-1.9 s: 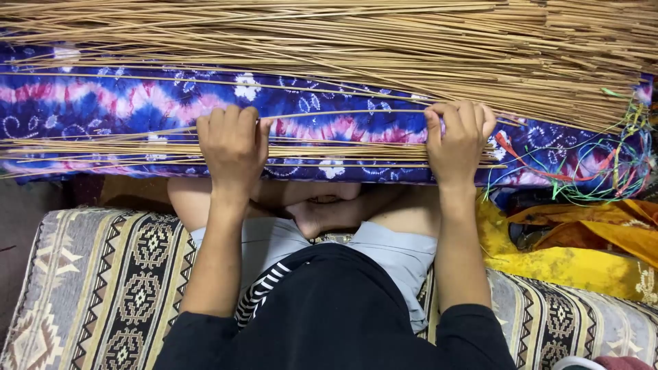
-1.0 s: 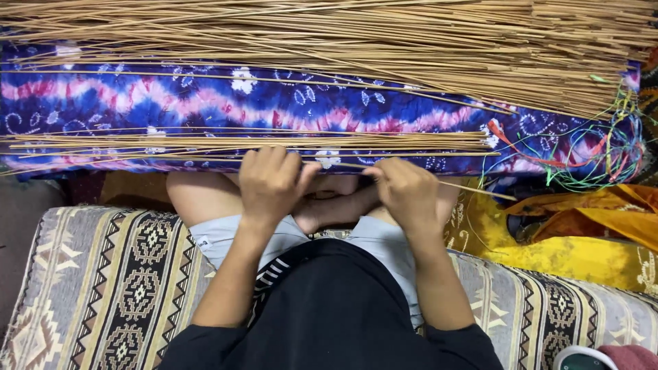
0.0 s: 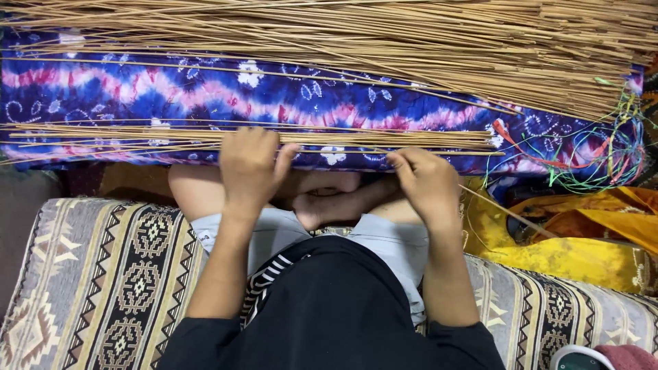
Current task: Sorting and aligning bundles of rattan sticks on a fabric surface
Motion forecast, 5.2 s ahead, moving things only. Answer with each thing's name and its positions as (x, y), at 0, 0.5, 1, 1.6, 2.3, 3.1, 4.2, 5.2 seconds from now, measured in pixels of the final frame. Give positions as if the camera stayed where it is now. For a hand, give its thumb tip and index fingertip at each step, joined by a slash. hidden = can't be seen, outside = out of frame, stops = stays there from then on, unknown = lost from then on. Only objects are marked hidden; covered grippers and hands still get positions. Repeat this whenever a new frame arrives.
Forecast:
single rattan stick: (272, 149) (272, 152) (283, 167) (307, 157) (293, 169) (282, 164) (282, 166) (261, 168)
left hand: (296, 144)/(273, 152) (306, 152)/(281, 161) (307, 162)/(281, 170) (253, 156)/(233, 165) (290, 167)/(279, 180) (276, 161)/(252, 169) (306, 171)/(291, 175) (241, 173)/(214, 179)
right hand: (389, 155)/(393, 160) (373, 174)/(371, 176) (363, 182)/(359, 182) (377, 175)/(374, 175) (345, 155)/(350, 157) (385, 168)/(386, 167) (354, 184)/(352, 184) (385, 148)/(382, 148)

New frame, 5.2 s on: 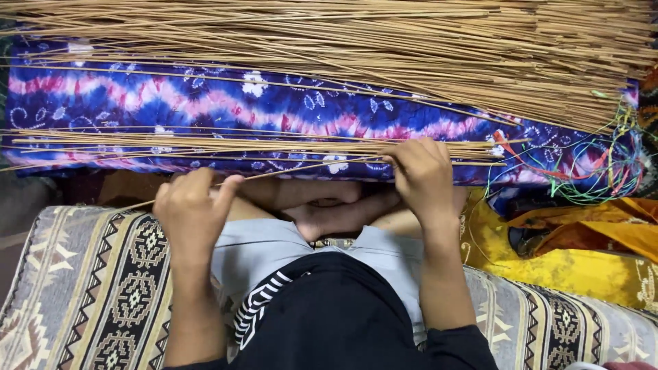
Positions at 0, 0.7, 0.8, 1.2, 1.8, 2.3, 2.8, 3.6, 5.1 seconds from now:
single rattan stick: (262, 176) (269, 152) hidden hidden hidden hidden hidden hidden hidden
small bundle of rattan sticks: (255, 145) (255, 145) (255, 145) (259, 148) (259, 148) (260, 146) (276, 139) (272, 136) (280, 123)
left hand: (242, 180)/(215, 186) (272, 150)/(257, 159) (273, 146)/(257, 154) (279, 144)/(271, 137) (279, 140)/(265, 139) (280, 141)/(264, 141) (271, 134)/(261, 135) (274, 120)/(265, 139) (307, 128)/(284, 124)
right hand: (387, 156)/(383, 155) (397, 149)/(395, 149) (406, 142)/(405, 143) (415, 151)/(417, 141) (414, 168)/(422, 152) (410, 168)/(425, 158) (406, 146)/(413, 134) (509, 127)/(479, 110) (521, 127)/(497, 107)

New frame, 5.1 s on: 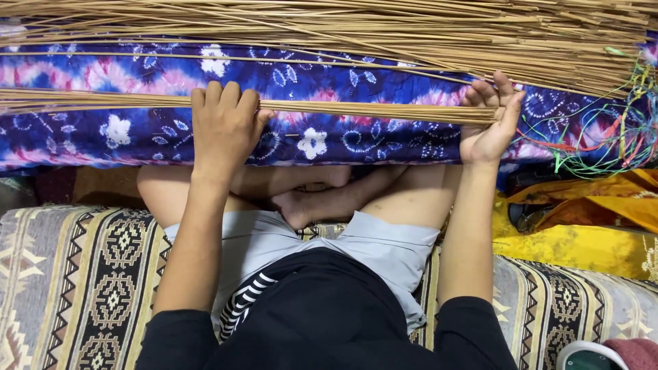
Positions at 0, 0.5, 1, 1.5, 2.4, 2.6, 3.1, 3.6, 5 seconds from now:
small bundle of rattan sticks: (249, 104) (250, 107) (247, 108) (245, 109) (240, 110) (241, 110) (238, 115) (240, 116) (249, 108)
left hand: (275, 109)/(249, 105) (282, 112)/(258, 108) (297, 114)/(276, 110) (290, 114)/(269, 108) (287, 115)/(265, 109) (289, 114)/(266, 109) (296, 118)/(271, 114) (297, 120)/(274, 115) (298, 116)/(286, 100)
right hand: (525, 96)/(498, 73) (535, 102)/(496, 76) (468, 112)/(464, 94) (472, 101)/(467, 88) (465, 98)/(466, 97) (475, 99)/(475, 98) (507, 100)/(492, 89) (520, 98)/(500, 81) (528, 105)/(485, 83)

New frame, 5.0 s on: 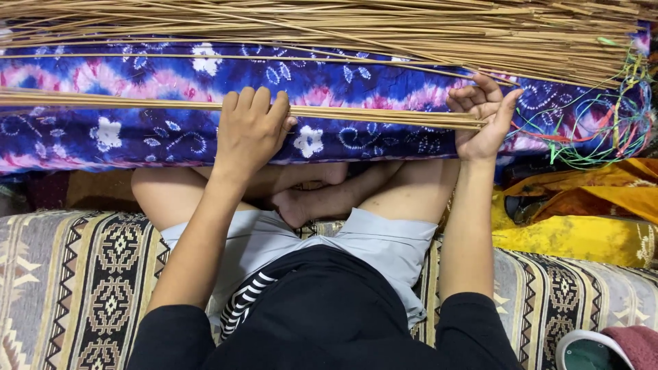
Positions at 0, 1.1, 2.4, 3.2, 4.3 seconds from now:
left hand: (292, 114)/(280, 98) (282, 102)/(262, 103) stops
right hand: (522, 97)/(479, 77) (483, 89)/(482, 81) (457, 85)/(462, 92) (449, 91)/(455, 96) (468, 89)/(475, 92)

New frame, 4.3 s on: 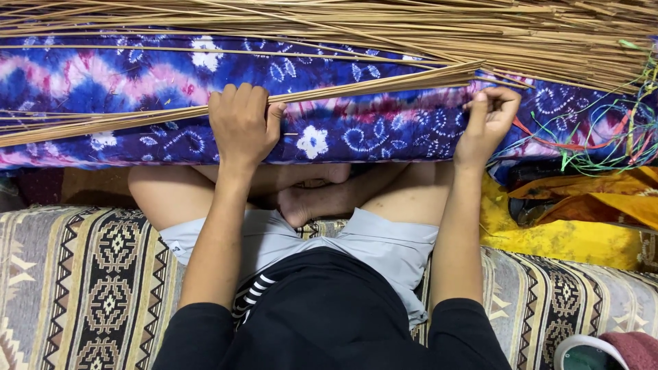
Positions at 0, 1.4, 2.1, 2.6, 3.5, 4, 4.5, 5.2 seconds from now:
right hand: (483, 91)/(489, 94) (473, 93)/(475, 100) (482, 90)/(495, 85) (472, 91)/(490, 81) (477, 92)/(473, 97) (503, 97)/(490, 101) (499, 95)/(500, 84) (484, 91)/(491, 68)

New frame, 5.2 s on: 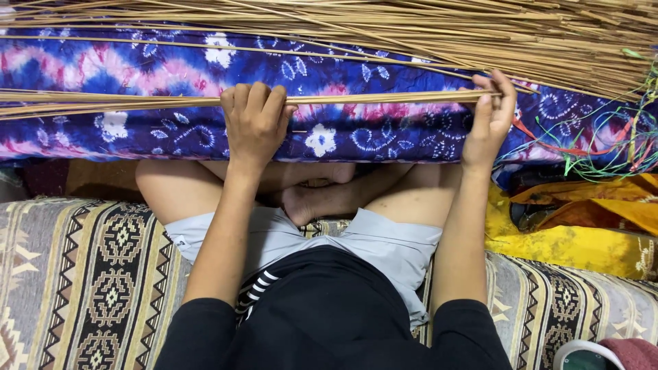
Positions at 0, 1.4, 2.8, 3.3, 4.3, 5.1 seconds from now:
small bundle of rattan sticks: (249, 101) (255, 101) (263, 102) stops
left hand: (298, 106)/(280, 96) (303, 106)/(280, 107) (416, 100)/(409, 97) (414, 97)/(411, 104) (411, 103)/(407, 90) (412, 94)/(408, 100)
right hand: (491, 95)/(499, 72) (480, 109)/(504, 78) (465, 106)/(477, 104) stops

